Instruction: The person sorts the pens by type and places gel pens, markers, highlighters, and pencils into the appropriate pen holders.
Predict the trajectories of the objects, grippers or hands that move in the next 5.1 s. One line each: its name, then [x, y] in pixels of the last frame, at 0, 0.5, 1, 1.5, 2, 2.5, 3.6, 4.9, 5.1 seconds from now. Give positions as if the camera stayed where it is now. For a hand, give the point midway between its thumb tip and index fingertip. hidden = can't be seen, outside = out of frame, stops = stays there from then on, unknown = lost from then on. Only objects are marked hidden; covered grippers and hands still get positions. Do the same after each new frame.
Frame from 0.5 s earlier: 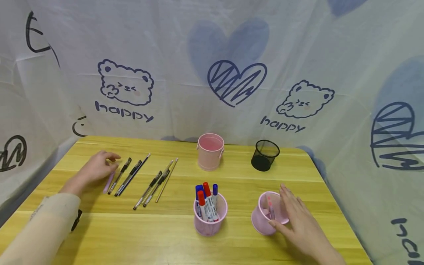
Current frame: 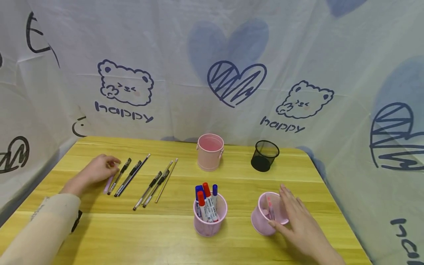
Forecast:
purple highlighter: [109, 181] [106, 183] [106, 182] [115, 175] [125, 175] [138, 173] [184, 178] [259, 196] [265, 204]
left hand: [124, 164] [124, 164] [123, 161] [128, 155] [139, 151] [149, 151] [184, 160] [249, 184] [257, 192]

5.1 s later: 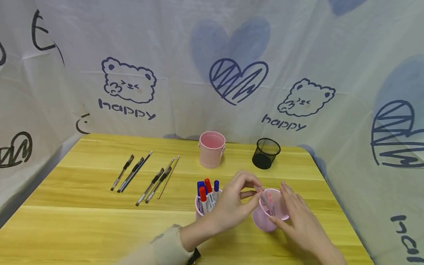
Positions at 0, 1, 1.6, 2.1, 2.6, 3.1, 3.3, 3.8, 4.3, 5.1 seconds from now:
purple highlighter: [266, 200] [268, 210] stops
left hand: [258, 188] [265, 203] [263, 204] [230, 188] [191, 158] [167, 150] [160, 151] [156, 160] [161, 167] [163, 169]
right hand: [270, 197] [270, 197] [271, 197] [273, 185] [275, 165] [273, 149] [273, 145] [271, 143] unknown

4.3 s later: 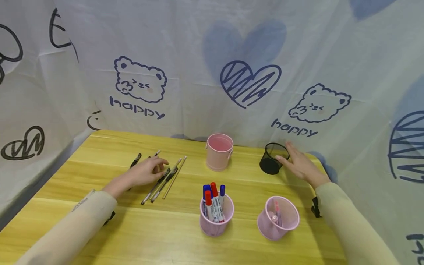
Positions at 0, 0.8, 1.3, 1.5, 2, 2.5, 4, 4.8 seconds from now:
black gel pen: [156, 186] [154, 187] [151, 185] [151, 184] [158, 176] [182, 153] [263, 148] [266, 156]
left hand: [168, 167] [169, 169] [168, 169] [168, 168] [170, 157] [185, 133] [258, 138] [260, 147]

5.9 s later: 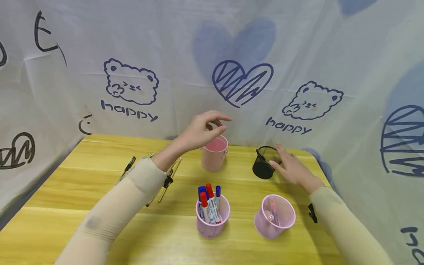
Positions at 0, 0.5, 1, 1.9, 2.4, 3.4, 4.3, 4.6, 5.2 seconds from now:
black gel pen: [127, 169] [127, 169] [127, 169] [127, 169] [122, 175] [120, 172] [137, 159] [150, 154] [178, 141]
left hand: [226, 125] [188, 122] [156, 131] [137, 155] [138, 160] [137, 156] [148, 142] [157, 137] [176, 125]

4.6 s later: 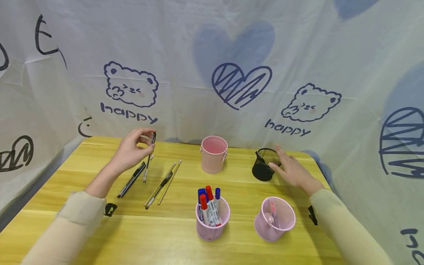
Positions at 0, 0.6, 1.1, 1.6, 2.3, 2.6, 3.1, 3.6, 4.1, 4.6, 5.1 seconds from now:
black gel pen: [150, 157] [177, 145] [205, 137] [229, 137] [252, 144] [256, 149] [259, 155] stops
left hand: [156, 139] [176, 127] [199, 123] [219, 123] [241, 132] [247, 137] [252, 143] [252, 149] [253, 148] [247, 138] [222, 135]

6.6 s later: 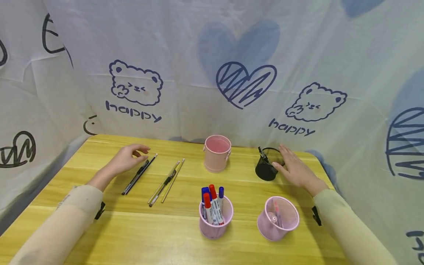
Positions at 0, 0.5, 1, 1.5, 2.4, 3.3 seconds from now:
black gel pen: [136, 177] [136, 177] [134, 174] [134, 175] [134, 172] [153, 157]
left hand: [151, 152] [150, 159] [150, 160] [149, 160] [147, 154] [160, 137]

